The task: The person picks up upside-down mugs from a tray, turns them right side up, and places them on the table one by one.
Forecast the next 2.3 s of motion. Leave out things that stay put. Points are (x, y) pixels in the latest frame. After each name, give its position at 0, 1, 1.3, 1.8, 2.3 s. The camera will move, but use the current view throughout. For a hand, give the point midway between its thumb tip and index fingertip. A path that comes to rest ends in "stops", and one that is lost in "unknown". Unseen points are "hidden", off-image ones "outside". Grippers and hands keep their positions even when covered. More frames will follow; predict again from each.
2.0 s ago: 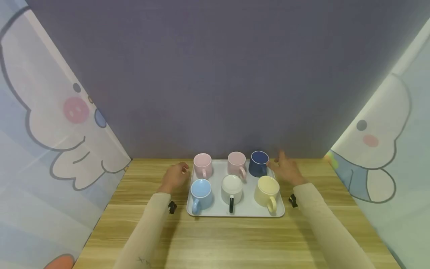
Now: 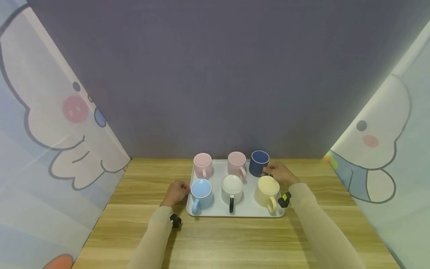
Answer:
dark blue mug: (259, 164) (262, 158) (259, 156) (259, 155) (259, 152)
right hand: (265, 173) (269, 166) (268, 164) stops

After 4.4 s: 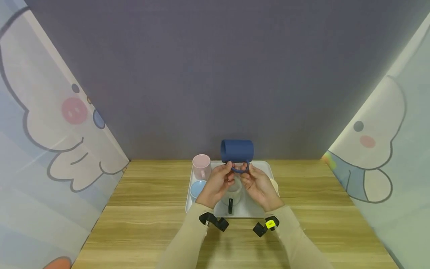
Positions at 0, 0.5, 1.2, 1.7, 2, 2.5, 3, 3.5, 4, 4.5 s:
dark blue mug: (237, 151) (225, 150) (187, 146) (179, 151) (178, 155) (180, 160) stops
left hand: (233, 166) (220, 165) (186, 159) (177, 163) (176, 166) (177, 170) (178, 170) (178, 168) (176, 167) (195, 177)
right hand: (248, 167) (255, 171) (281, 188) (280, 192) stops

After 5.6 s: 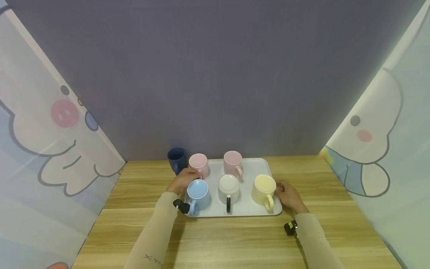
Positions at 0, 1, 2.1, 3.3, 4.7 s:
pink mug: (199, 164) (198, 160) (206, 151) (212, 150) (224, 153)
left hand: (199, 179) (191, 167) (199, 159) (202, 161) (216, 166)
right hand: (279, 189) (278, 189) (277, 190) (279, 189) (235, 165)

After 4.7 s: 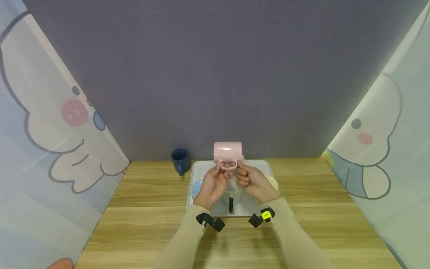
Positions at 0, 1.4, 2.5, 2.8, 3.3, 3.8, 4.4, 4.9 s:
pink mug: (228, 153) (273, 148) (284, 156) stops
left hand: (220, 166) (185, 182) (187, 191) stops
right hand: (239, 165) (273, 160) (286, 165) (285, 168) (285, 168) (284, 168) (286, 174) (282, 188)

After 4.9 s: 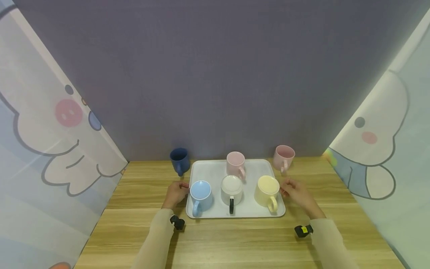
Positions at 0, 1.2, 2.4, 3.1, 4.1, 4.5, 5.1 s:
yellow mug: (267, 191) (264, 187) (262, 168) (258, 164) (249, 158) (248, 158) (246, 156)
right hand: (284, 189) (273, 201) (273, 181) (271, 176) (265, 172) (262, 171) (259, 170)

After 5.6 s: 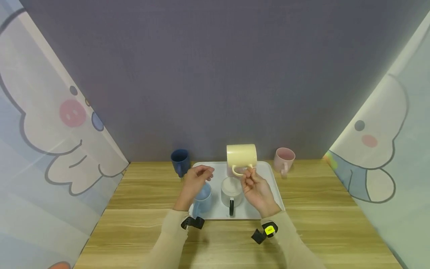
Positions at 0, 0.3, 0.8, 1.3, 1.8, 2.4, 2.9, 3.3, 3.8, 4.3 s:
yellow mug: (241, 157) (238, 158) (236, 159) (235, 159) (218, 157) (178, 159) (164, 170) (164, 175) (163, 176) (162, 171)
left hand: (211, 173) (226, 172) (230, 175) (228, 175) (213, 173) (174, 174) (161, 183) (161, 187) (161, 188) (160, 182)
right hand: (254, 171) (252, 173) (249, 173) (243, 177) (261, 186) (282, 198) stops

